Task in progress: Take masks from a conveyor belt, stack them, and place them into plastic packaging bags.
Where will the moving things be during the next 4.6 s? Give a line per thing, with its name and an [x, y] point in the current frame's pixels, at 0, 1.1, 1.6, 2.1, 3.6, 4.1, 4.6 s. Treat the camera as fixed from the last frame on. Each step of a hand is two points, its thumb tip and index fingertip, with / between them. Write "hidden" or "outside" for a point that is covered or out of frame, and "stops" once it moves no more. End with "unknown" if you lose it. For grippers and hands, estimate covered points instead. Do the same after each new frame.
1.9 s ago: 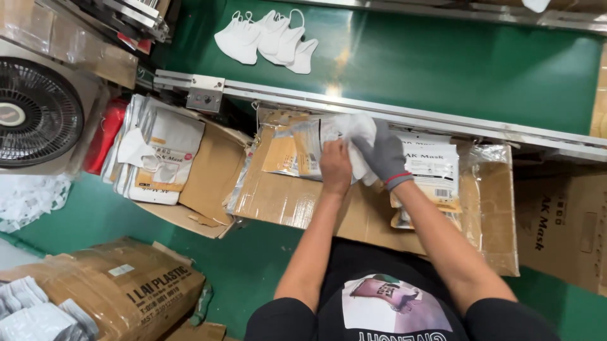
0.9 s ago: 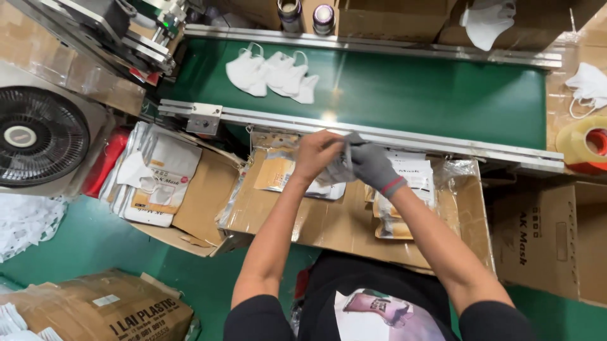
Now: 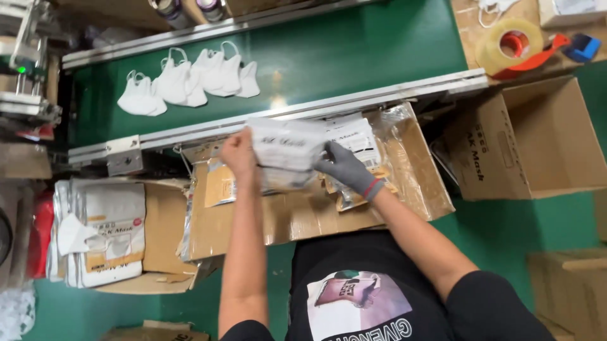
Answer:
AK Mask plastic bag: [285, 153] [360, 152] [532, 166] [484, 192] hidden hidden hidden
pile of filled AK Mask bags: [355, 156] [364, 179] [531, 180] [489, 200] [522, 168] stops
single white mask: hidden hidden hidden hidden [315, 102] [374, 179] [357, 202]
left hand: [246, 128]/[249, 134] [347, 163]/[336, 142] [293, 176]/[292, 172] [307, 185]/[307, 182] [315, 119]/[313, 120] [350, 190]/[349, 190] [246, 203]/[256, 214]
right hand: [314, 168]/[314, 162] [368, 154]/[363, 146] [545, 165]/[540, 161] [473, 206]/[458, 188] [320, 121]/[326, 101] [376, 181]/[374, 169] [475, 177]/[480, 172]

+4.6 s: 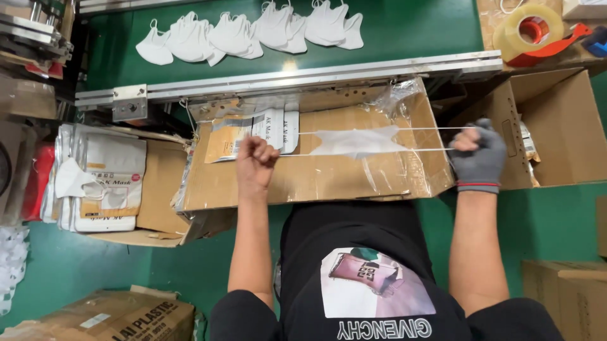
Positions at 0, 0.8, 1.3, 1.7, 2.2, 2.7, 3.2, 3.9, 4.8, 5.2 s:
single white mask: [358, 142] [356, 150] [349, 139] [365, 122] [353, 46] hidden hidden hidden hidden hidden
stack of white masks: [330, 27] [330, 27] [330, 27] [330, 27] [349, 38] [320, 43] [322, 7] [336, 4] [282, 48] [287, 53]
left hand: [246, 134]/[254, 146] [339, 149]/[336, 144] [322, 135]/[326, 137] [351, 119]/[347, 121] [332, 54]/[327, 63] [293, 52]/[288, 49] [335, 50]/[334, 49] [333, 38]/[324, 34] [282, 57]/[274, 52] [289, 76]/[267, 32]
right hand: [480, 127]/[486, 122] [375, 139]/[373, 143] [375, 126]/[370, 128] [385, 104]/[379, 100] [352, 44]/[377, 41] [323, 52]/[340, 42] [335, 24]/[335, 21] [344, 23]/[346, 17] [303, 49]/[304, 22] [298, 69]/[291, 41]

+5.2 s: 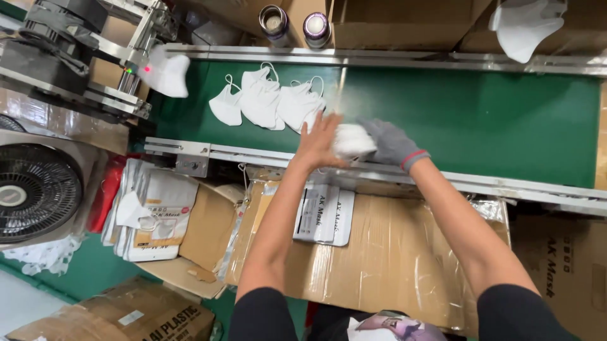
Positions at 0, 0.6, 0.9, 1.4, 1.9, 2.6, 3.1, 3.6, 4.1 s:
stack of white masks: [353, 141] [357, 136] [358, 122] [388, 147] [408, 131] [433, 144] [403, 155] [397, 172] [328, 208]
AK Mask plastic bag: [305, 212] [305, 212] [305, 212] [305, 212] [305, 212] [305, 212] [305, 212] [285, 212] [286, 212]
left hand: [348, 162]/[334, 109] [362, 147]/[352, 117] [348, 119]/[344, 112] [372, 136]/[367, 133] [392, 125]/[388, 117] [414, 142]/[416, 127] [403, 167]/[398, 143] [324, 208]/[318, 208] [328, 215]/[327, 212]
right hand: [361, 151]/[359, 118] [357, 149]/[371, 107] [404, 142]/[421, 109] [419, 130]/[415, 128] [479, 115]/[462, 115] [536, 61]/[532, 59] [402, 161]/[409, 138] [407, 174]/[410, 154] [347, 210]/[338, 200]

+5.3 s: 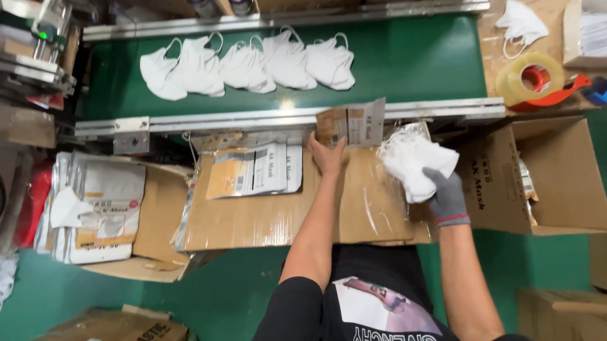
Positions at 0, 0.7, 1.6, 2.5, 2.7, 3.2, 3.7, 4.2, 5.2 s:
stack of white masks: [417, 163] [382, 149] [297, 163] hidden hidden hidden hidden hidden hidden
AK Mask plastic bag: [249, 170] [248, 172] [257, 176] [306, 132] [298, 156] [312, 153] [342, 156] stops
stack of white masks: [330, 64] [330, 64] [330, 64] [330, 64] [330, 64] [330, 64] [330, 64] outside outside
left hand: [338, 135]/[311, 134] [263, 163]/[260, 164] [271, 168]/[270, 169] [306, 163]/[310, 162] [294, 133]/[293, 128] [302, 122]/[300, 124] [308, 115]/[300, 105] [336, 86]/[334, 78] [276, 75]/[273, 75]
right hand: [426, 171]/[427, 152] [388, 154]/[386, 139] [305, 161]/[304, 157] [318, 138]/[314, 118] [306, 140]/[304, 134] [306, 128]/[309, 133] [387, 69]/[407, 85] [347, 68]/[362, 68] [348, 58]/[354, 49]

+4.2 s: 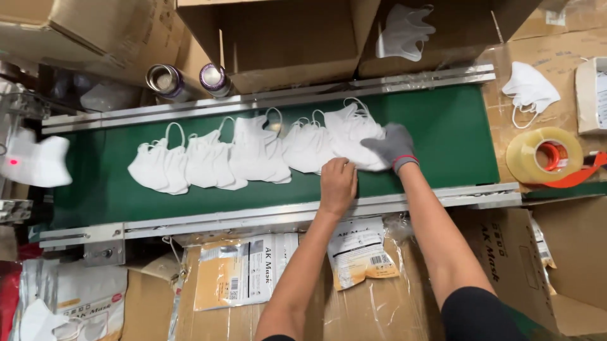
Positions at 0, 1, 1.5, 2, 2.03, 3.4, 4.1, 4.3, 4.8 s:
stack of white masks: [360, 138] [364, 139] [310, 163] [307, 155] [309, 157] [353, 183] [341, 208] [306, 254] [279, 288]
left hand: [356, 173]/[354, 164] [286, 147]/[282, 147] [306, 174]/[294, 147] [304, 181]/[268, 147] [307, 182]/[270, 143] [345, 185]/[338, 158] [269, 261]/[265, 262] [267, 256]/[268, 256] [270, 262]/[267, 267]
right hand: [365, 143]/[381, 140] [368, 142]/[374, 130] [329, 155]/[329, 115] [325, 168]/[326, 134] [325, 169]/[325, 135] [351, 182]/[361, 143] [348, 198]/[355, 180] [326, 231]/[321, 214] [301, 251]/[299, 249]

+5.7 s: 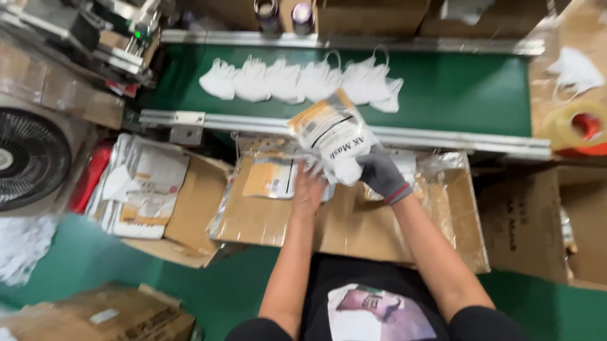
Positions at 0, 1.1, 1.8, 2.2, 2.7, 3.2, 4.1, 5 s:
AK Mask plastic bag: [332, 135] [365, 177] [380, 218] stops
stack of white masks: [368, 81] [368, 81] [368, 81] [406, 34] outside outside [403, 40] [318, 72]
single white mask: [389, 97] [389, 97] [389, 97] [389, 97] [389, 97] [366, 83] hidden hidden
left hand: [301, 165]/[311, 156] [355, 150]/[354, 152] [356, 125]/[355, 124] [363, 116]/[357, 99] [366, 114]/[354, 98] [358, 110]/[353, 112] [346, 96]/[347, 98] [310, 107]/[303, 101]
right hand: [357, 159]/[348, 136] [363, 158]/[366, 156] [442, 115]/[459, 131] [403, 81]/[406, 78] [396, 50]/[391, 46] [415, 53]/[413, 44] [402, 87]/[407, 79] [362, 95]/[370, 88]

